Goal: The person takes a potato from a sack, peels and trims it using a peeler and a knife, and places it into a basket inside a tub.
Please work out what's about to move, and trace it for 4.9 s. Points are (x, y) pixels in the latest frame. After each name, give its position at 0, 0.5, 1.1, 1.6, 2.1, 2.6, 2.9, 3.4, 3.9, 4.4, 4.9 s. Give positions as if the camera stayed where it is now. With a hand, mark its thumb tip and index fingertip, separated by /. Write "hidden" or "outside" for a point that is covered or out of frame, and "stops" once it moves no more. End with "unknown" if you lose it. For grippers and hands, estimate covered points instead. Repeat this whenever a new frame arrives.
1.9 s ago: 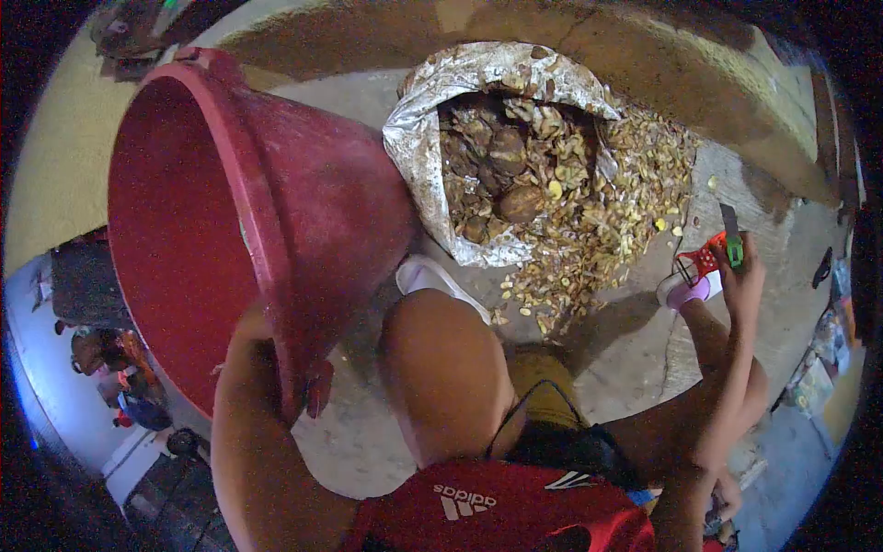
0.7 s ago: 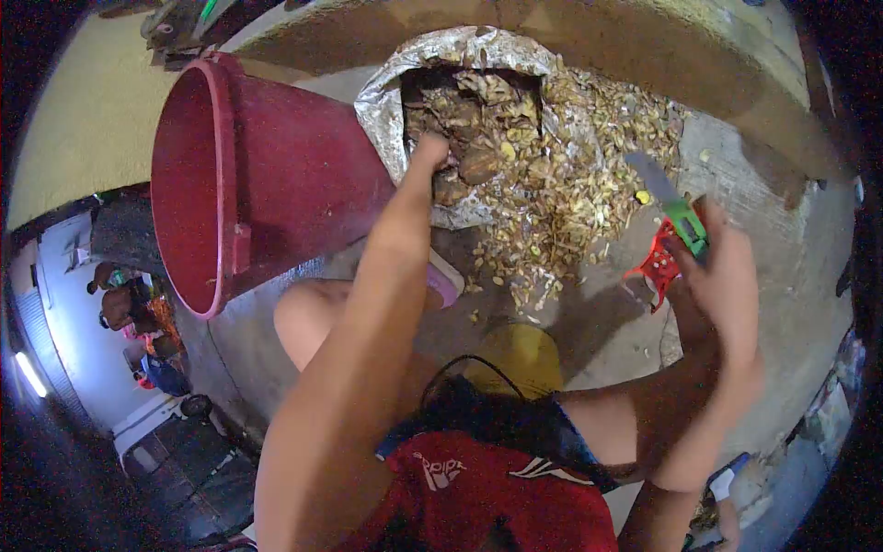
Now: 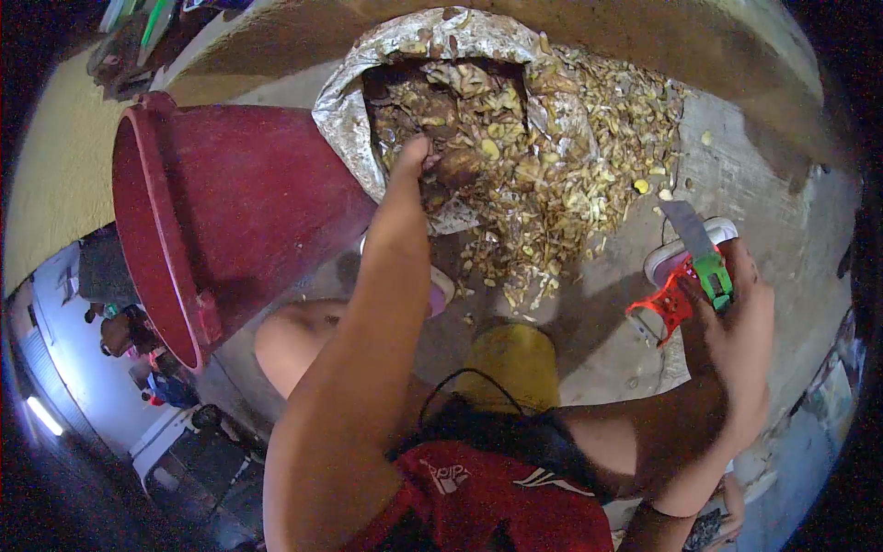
large brown potato: (458, 166) (452, 170) (455, 170) (457, 175) (426, 171) (563, 456) (570, 437) (551, 369) (551, 379) (581, 312) (538, 367)
green-handled knife: (705, 261) (699, 258) (684, 242) (666, 246) (677, 269) (768, 320) (783, 322) (750, 268) (723, 264) (755, 275) (757, 292)
orange peeler: (666, 305) (653, 299) (649, 288) (639, 301) (652, 336) (680, 351) (690, 346) (668, 310) (654, 313) (658, 315) (672, 330)
left hand: (428, 142)/(433, 141) (427, 142)/(430, 146) (440, 163)/(424, 142) (443, 164)/(422, 154) (403, 169)/(397, 156) (467, 360)/(517, 273) (517, 343)/(562, 253) (564, 298)/(540, 216) (517, 245)/(576, 232) (525, 230)/(582, 205) (469, 233)/(574, 205)
right hand: (704, 293)/(719, 256) (686, 283)/(708, 238) (686, 269)/(697, 237) (679, 280)/(690, 247) (681, 313)/(705, 285) (710, 356)/(732, 319) (719, 356)/(734, 314) (688, 313)/(713, 275) (669, 303)/(697, 268) (681, 309)/(703, 284) (690, 322)/(717, 302)

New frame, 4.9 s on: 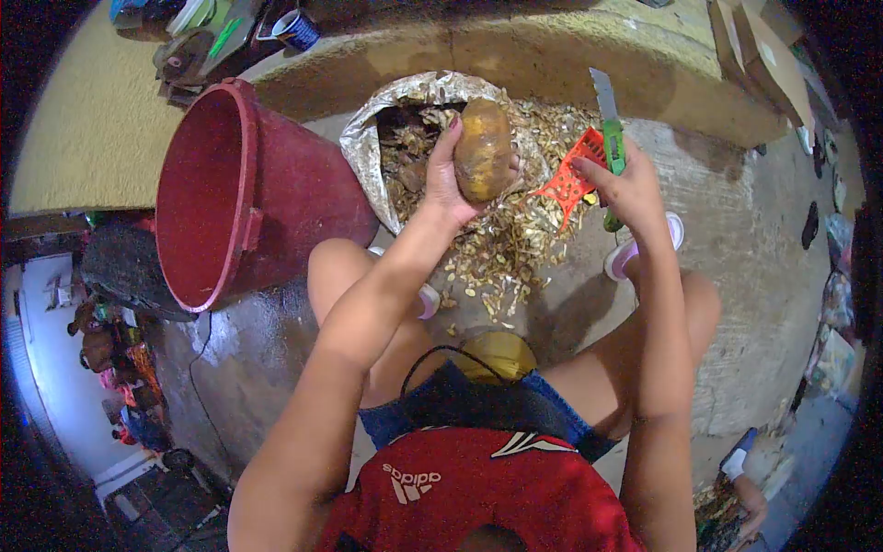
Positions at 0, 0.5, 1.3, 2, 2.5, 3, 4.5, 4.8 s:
green-handled knife: (611, 134) (631, 127) (588, 136) (572, 153) (547, 159) (513, 160) (513, 172) (516, 175)
orange peeler: (574, 177) (585, 167) (572, 180) (569, 201) (554, 188) (534, 203) (528, 222) (531, 241)
left hand: (450, 118)/(499, 124) (463, 128)/(496, 125) (464, 130)/(491, 132) (471, 144)/(501, 132) (460, 122)/(503, 128) (441, 116)/(482, 130) (466, 129)/(490, 134) (472, 128)/(492, 130)
right hand: (578, 161)/(595, 154) (589, 152)/(603, 148) (585, 168)/(601, 133) (580, 187)/(584, 146) (567, 188)/(558, 149) (530, 185)/(530, 153) (521, 184)/(531, 174) (510, 197)/(518, 199)

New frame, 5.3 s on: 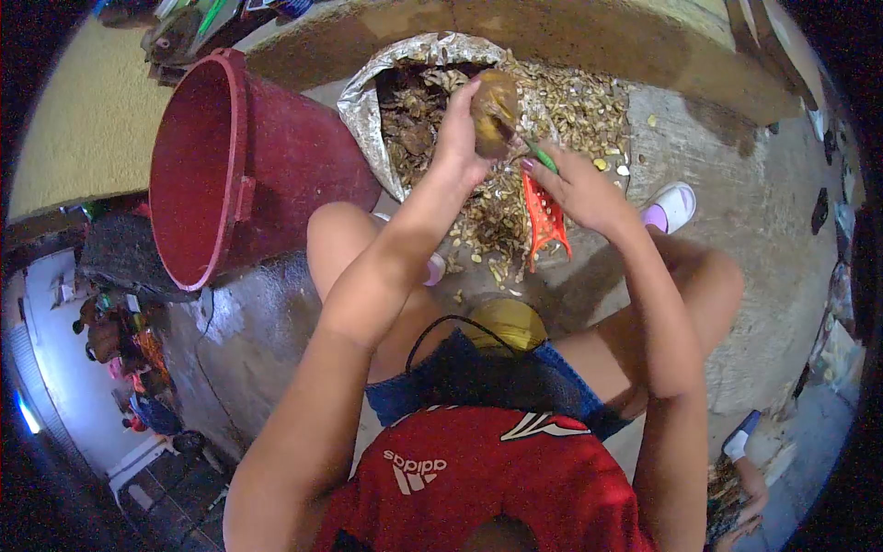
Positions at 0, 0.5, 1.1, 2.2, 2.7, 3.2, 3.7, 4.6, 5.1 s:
large brown potato: (494, 115) (507, 118) (518, 129) (498, 114) (518, 128) (529, 150) (507, 169) (517, 211) (507, 186)
green-handled knife: (533, 148) (544, 141) (542, 150) (536, 157) (670, 97) (636, 93) (655, 107) (662, 119) (626, 116)
orange peeler: (544, 214) (565, 226) (559, 230) (552, 220) (617, 112) (582, 123) (610, 123) (609, 134) (613, 122)
left hand: (477, 82)/(499, 84) (487, 83)/(519, 88) (503, 99)/(524, 105) (478, 85)/(504, 91) (524, 124)/(534, 117) (531, 153)/(547, 135) (502, 178)/(523, 154) (517, 257)/(516, 189) (520, 224)/(499, 165)
right hand: (531, 165)/(533, 151) (541, 166)/(543, 183) (534, 175)/(537, 188) (542, 174)/(546, 161) (623, 107)/(632, 113) (595, 111)/(610, 114) (620, 119)/(633, 118) (622, 123)/(638, 128) (627, 131)/(638, 101)

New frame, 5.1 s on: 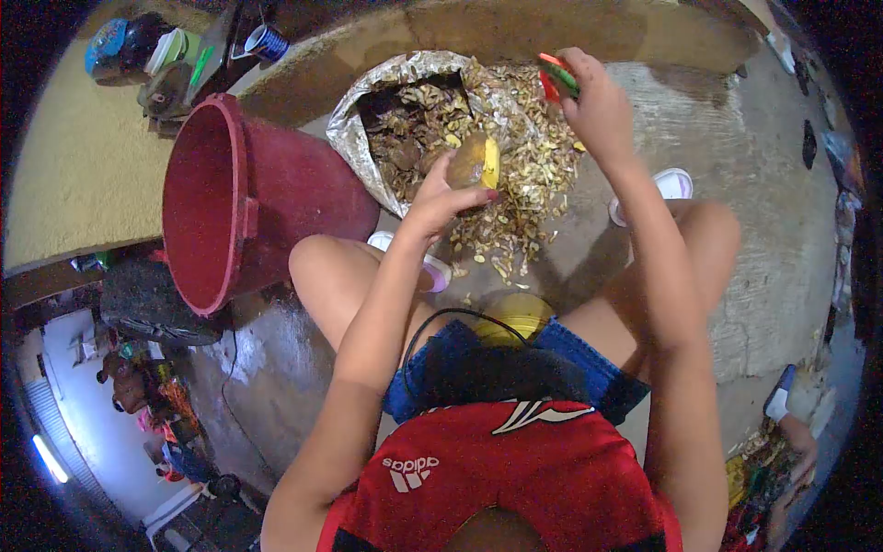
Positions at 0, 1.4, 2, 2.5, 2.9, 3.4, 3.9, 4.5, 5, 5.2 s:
large brown potato: (476, 166) (470, 166) (469, 163) (467, 166) (464, 163) (454, 152) (455, 154) (465, 166) stops
green-handled knife: (559, 75) (548, 77) (580, 52) (513, 88) (588, 61) (570, 66) (567, 68) (564, 58) (547, 66) (514, 84)
orange peeler: (549, 83) (506, 119) (540, 82) (485, 135) (549, 87) (523, 104) (522, 104) (522, 97) (504, 111) (485, 139)
left hand: (492, 194)/(468, 151) (485, 200)/(459, 144) (485, 199)/(462, 144) (481, 196)/(454, 139) (481, 198)/(446, 143) (454, 173)/(440, 133) (448, 162)/(458, 133) (462, 174)/(472, 140) (469, 184)/(456, 134) (478, 191)/(459, 135)
right hand: (565, 88)/(564, 57) (511, 104)/(525, 95) (547, 65)/(563, 61) (485, 116)/(503, 98) (557, 73)/(575, 74) (535, 88)/(546, 91) (534, 87)/(546, 90) (532, 76)/(548, 75) (507, 96)/(524, 90) (486, 115)/(502, 93)

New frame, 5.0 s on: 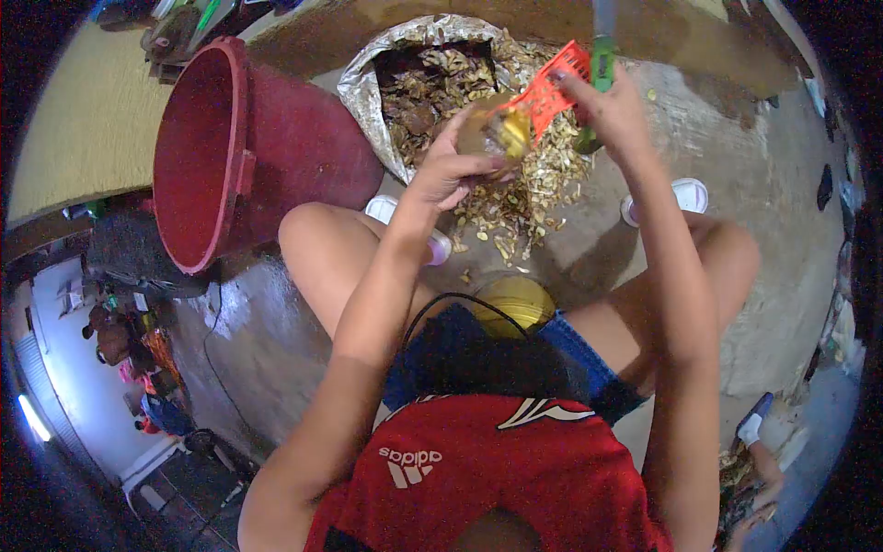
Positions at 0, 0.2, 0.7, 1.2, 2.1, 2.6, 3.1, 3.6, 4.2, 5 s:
green-handled knife: (603, 54) (567, 64) (652, 39) (636, 45) (591, 54) (570, 69) (602, 58) (637, 53) (619, 52) (597, 56)
orange peeler: (548, 91) (525, 117) (600, 62) (597, 64) (543, 94) (520, 113) (546, 85) (591, 71) (573, 68) (550, 83)
right hand: (556, 76)/(572, 73) (532, 91)/(550, 71) (611, 46)/(625, 47) (597, 55)/(618, 48) (557, 69)/(577, 61) (534, 87)/(553, 77) (559, 69)/(575, 73) (599, 56)/(614, 61) (588, 48)/(603, 48) (562, 69)/(575, 70)

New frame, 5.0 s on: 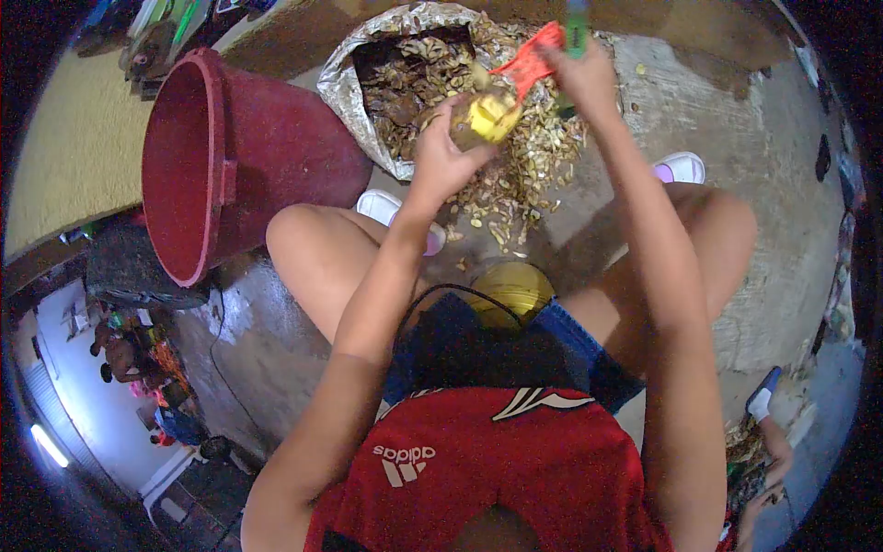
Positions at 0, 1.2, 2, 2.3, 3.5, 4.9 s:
large brown potato: (486, 120) (462, 110) (461, 108) (457, 105) (453, 106) (463, 106)
green-handled knife: (575, 30) (486, 115) (489, 108) (540, 83) (479, 108) (522, 136)
orange peeler: (528, 62) (500, 107) (511, 156) (540, 135) (499, 162) (532, 190)
left hand: (492, 148)/(463, 100) (478, 128)/(438, 95) (475, 130)/(439, 91) (469, 128)/(432, 85) (464, 128)/(427, 88) (473, 135)/(441, 92)
right hand: (540, 47)/(555, 47) (524, 120)/(518, 105) (519, 128)/(521, 120) (539, 103)/(551, 100) (496, 130)/(501, 117) (528, 162)/(535, 159)

